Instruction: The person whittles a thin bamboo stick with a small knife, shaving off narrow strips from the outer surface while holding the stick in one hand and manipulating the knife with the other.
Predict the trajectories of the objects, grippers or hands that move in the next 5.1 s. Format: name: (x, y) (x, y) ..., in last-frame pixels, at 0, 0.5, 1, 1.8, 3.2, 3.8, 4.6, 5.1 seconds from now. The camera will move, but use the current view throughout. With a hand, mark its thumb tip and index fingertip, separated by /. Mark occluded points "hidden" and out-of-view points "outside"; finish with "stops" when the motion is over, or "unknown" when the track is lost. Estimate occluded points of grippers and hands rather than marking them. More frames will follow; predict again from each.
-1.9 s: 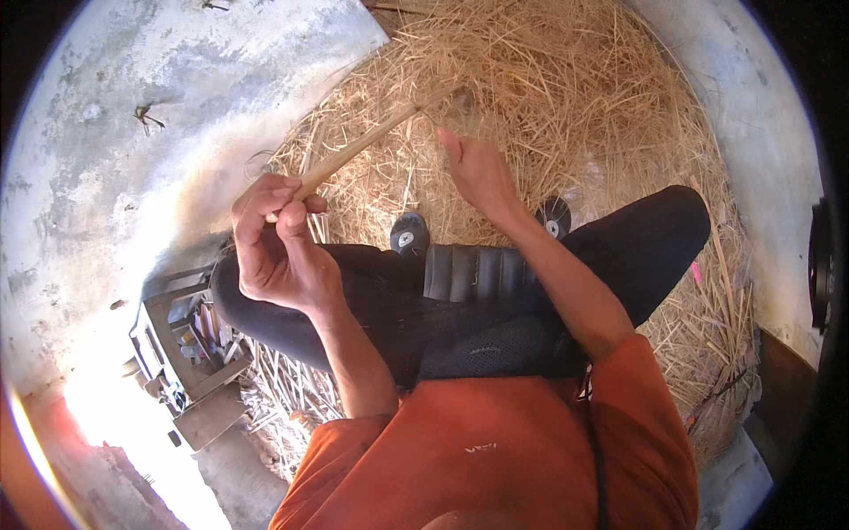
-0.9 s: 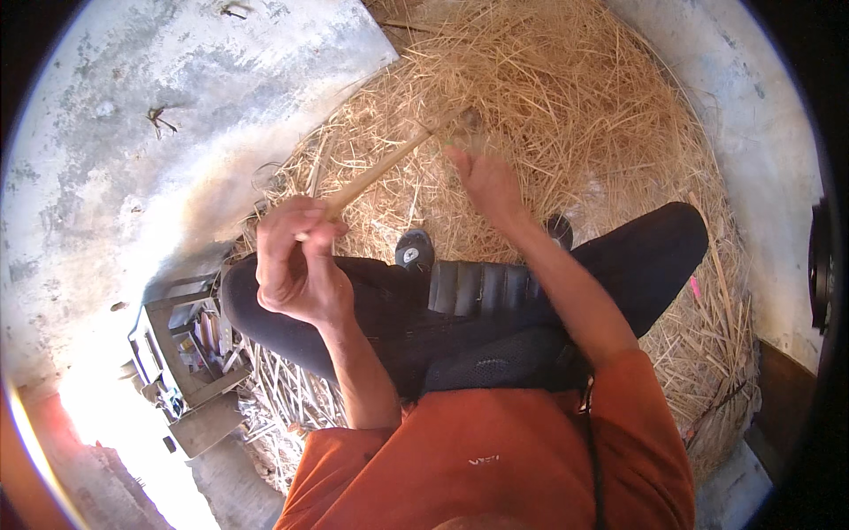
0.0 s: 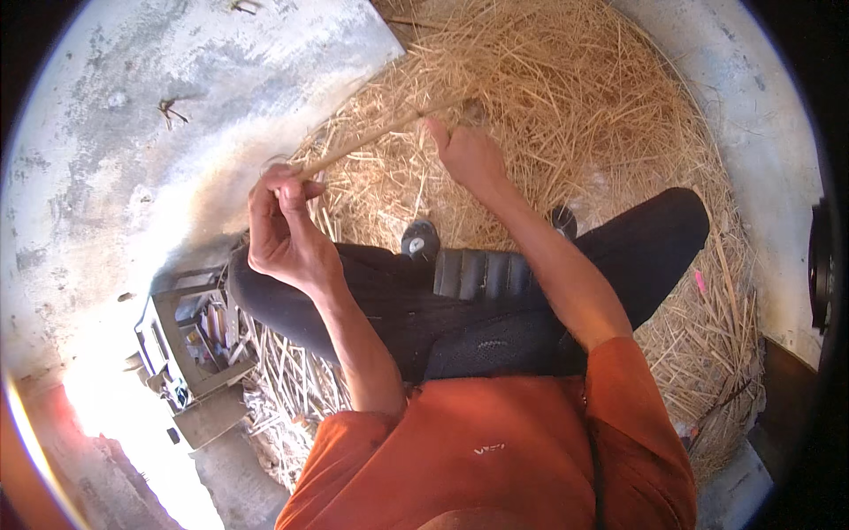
thin bamboo stick: (371, 136) (384, 139) (387, 144) (384, 155) (390, 133) (389, 142) (370, 153) (379, 141)
green utility knife: (426, 121) (484, 127) (396, 178) (410, 171) (458, 148) (425, 144) (496, 158) (438, 152)
left hand: (288, 183)/(293, 176) (322, 188)/(318, 178) (334, 202)/(327, 194) (347, 185)/(334, 177) (345, 192)/(331, 176) (345, 202)/(325, 191) (334, 203)/(329, 197) (331, 215)/(326, 200)
right hand: (428, 122)/(453, 151) (489, 135)/(500, 156) (400, 186)/(421, 200) (416, 185)/(435, 207) (460, 155)/(468, 175) (432, 151)/(451, 182) (500, 156)/(504, 163) (448, 161)/(463, 178)

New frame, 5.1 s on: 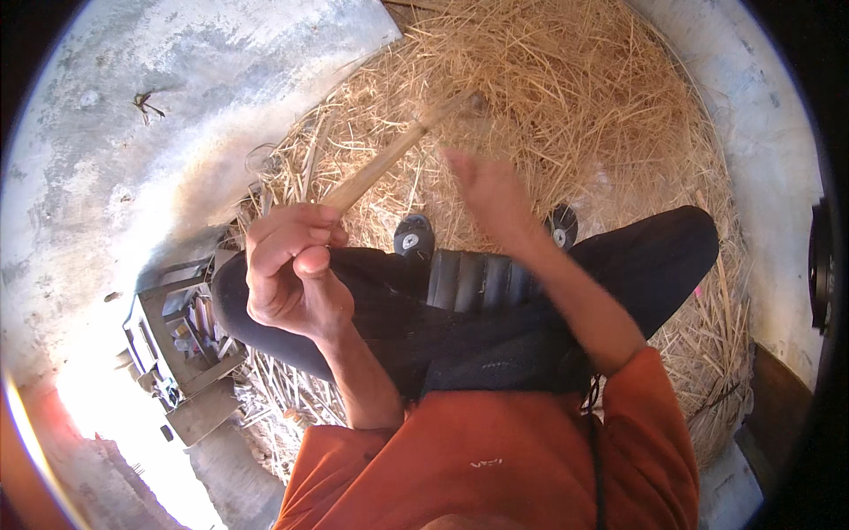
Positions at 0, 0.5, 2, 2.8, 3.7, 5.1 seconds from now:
thin bamboo stick: (387, 158) (383, 158) (390, 165) (411, 157) (404, 152) (374, 179)
green utility knife: (444, 150) (421, 158) (409, 178) (445, 164) (438, 136) (371, 213)
left hand: (328, 261)/(319, 229) (318, 243)/(314, 224) (326, 252)/(306, 246) (342, 259)/(321, 244) (316, 260)/(295, 227) (327, 236)/(305, 222)
right hand: (457, 162)/(470, 179) (438, 158)/(455, 181) (414, 199)/(442, 220) (452, 181)/(464, 210) (458, 141)/(475, 170) (377, 237)/(401, 245)

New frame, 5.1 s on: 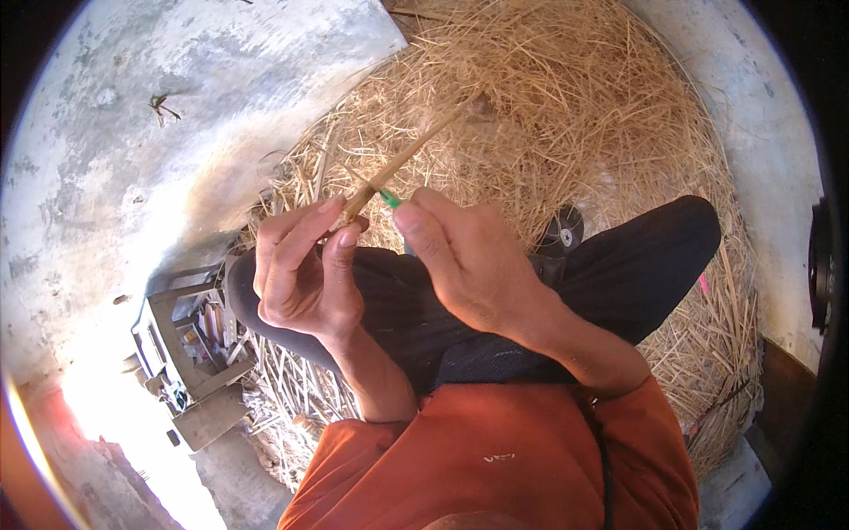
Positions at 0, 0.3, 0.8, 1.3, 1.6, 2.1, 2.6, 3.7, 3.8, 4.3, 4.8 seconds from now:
thin bamboo stick: (394, 164) (388, 165) (421, 160) (395, 153) (404, 143) (383, 141) (330, 167) (372, 135) (385, 139) (424, 121) (469, 120)
green utility knife: (390, 199) (391, 201) (478, 182) (469, 148) (464, 130) (439, 114) (534, 114) (450, 143) (466, 145) (462, 142) (471, 145)
left hand: (349, 218)/(330, 203) (339, 219)/(324, 208) (359, 226)/(346, 213) (315, 222)/(303, 197) (322, 213)/(298, 195) (283, 212)/(272, 196) (31, 383)/(84, 250) (67, 201)/(169, 141) (47, 214)/(160, 105) unknown
right hand: (396, 218)/(417, 231) (397, 227)/(434, 243) (478, 188)/(501, 208) (498, 152)/(513, 181) (468, 135)/(485, 160) (447, 129)/(463, 158) (522, 120)/(518, 147) (455, 157)/(468, 153) (464, 160)/(476, 157) (461, 162)/(472, 166) (480, 160)/(477, 172)

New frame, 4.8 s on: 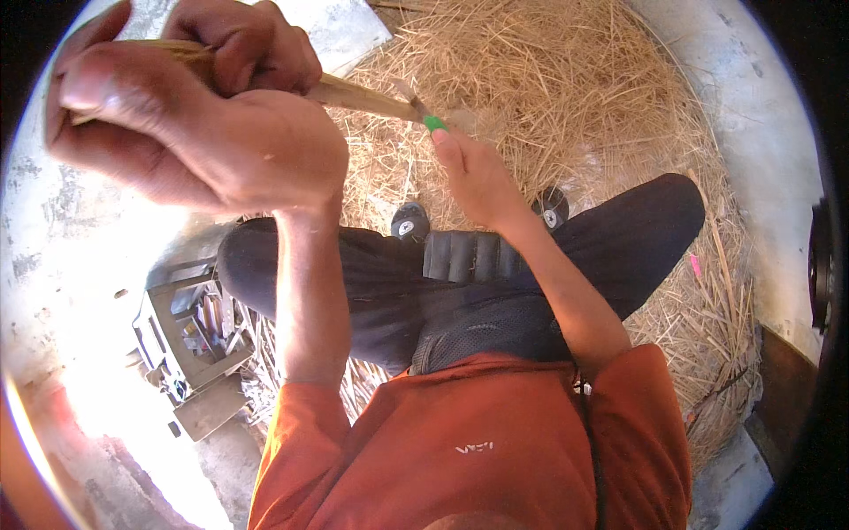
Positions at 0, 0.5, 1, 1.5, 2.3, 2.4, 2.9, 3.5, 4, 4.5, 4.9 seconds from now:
thin bamboo stick: (342, 93) (318, 148) (338, 162) (326, 169) (317, 164) (317, 164) (324, 172) (324, 176) (300, 165) (333, 181) (345, 186)
green utility knife: (434, 125) (407, 156) (397, 157) (396, 161) (389, 152) (387, 151) (398, 162) (398, 165) (499, 163) (388, 165) (451, 151)
right hand: (441, 138)/(443, 150) (416, 151)/(430, 190) (409, 158)/(425, 184) (406, 160)/(428, 189) (400, 157)/(419, 186) (400, 159)/(419, 187) (401, 171)/(419, 197) (399, 169)/(421, 197) (479, 167)/(475, 165) (402, 171)/(410, 189) (459, 166)/(468, 191)

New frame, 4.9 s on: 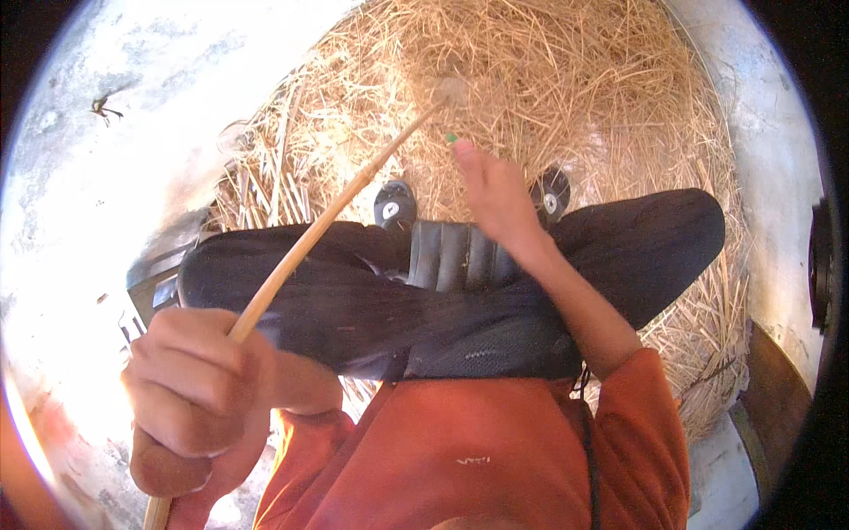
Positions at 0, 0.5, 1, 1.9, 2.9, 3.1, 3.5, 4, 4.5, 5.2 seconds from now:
thin bamboo stick: (313, 233) (336, 212) (334, 208) (309, 182) (301, 207) (284, 188) (293, 204) (298, 191) (305, 218) (272, 239)
green utility knife: (452, 139) (404, 171) (417, 155) (395, 145) (368, 155) (386, 130) (381, 146) (413, 150) (419, 148) (424, 133)
left hand: (167, 519)/(194, 429) (161, 506)/(195, 433) (161, 526)/(193, 433) (90, 466)/(134, 382) (84, 462)/(142, 384) (74, 442)/(132, 365) (83, 451)/(145, 385) (87, 459)/(136, 363) (118, 484)/(145, 387) (91, 460)/(130, 356)
right hand: (463, 161)/(471, 187) (416, 176)/(429, 196) (433, 153)/(443, 184) (405, 153)/(422, 180) (389, 158)/(412, 189) (393, 157)/(416, 183) (401, 141)/(421, 165) (413, 141)/(417, 175) (419, 160)/(438, 160) (436, 143)/(452, 157)

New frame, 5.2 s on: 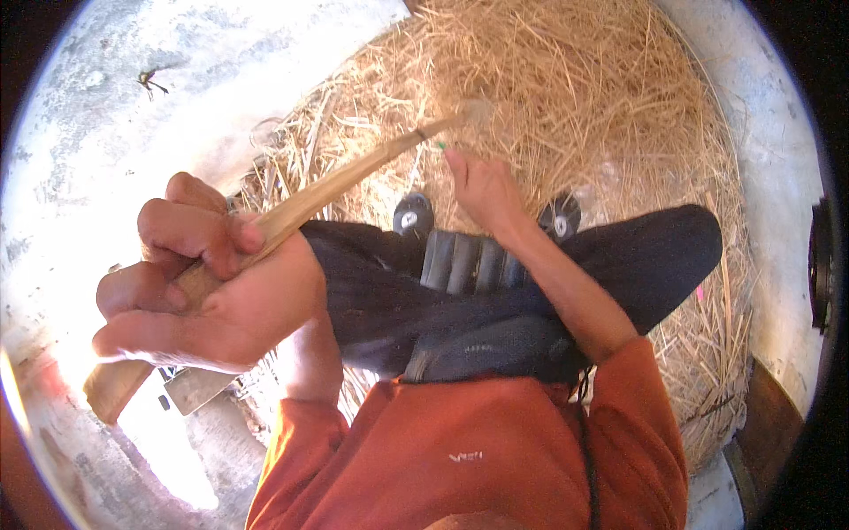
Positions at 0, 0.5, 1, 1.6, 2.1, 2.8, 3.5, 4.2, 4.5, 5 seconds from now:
thin bamboo stick: (318, 193) (322, 183) (340, 198) (362, 192) (332, 188) (320, 196) (338, 180) (354, 176) (366, 177) (336, 168)
green utility knife: (442, 146) (432, 145) (453, 168) (448, 146) (454, 168) (460, 156) (459, 149) (451, 150) (440, 140) (514, 155)
left hand: (97, 359)/(171, 272) (107, 370)/(168, 275) (152, 324)/(191, 314) (148, 398)/(216, 342) (128, 402)/(206, 307) (110, 362)/(200, 289) (113, 376)/(170, 280) (112, 366)/(188, 288) (135, 421)/(215, 338) (110, 360)/(173, 293)
right hand: (452, 155)/(466, 169) (443, 152)/(460, 174) (454, 157)/(450, 182) (452, 144)/(466, 166) (451, 182)/(467, 173) (462, 167)/(474, 166) (460, 157)/(470, 162) (461, 159)/(471, 175) (448, 150)/(459, 167) (501, 151)/(509, 149)

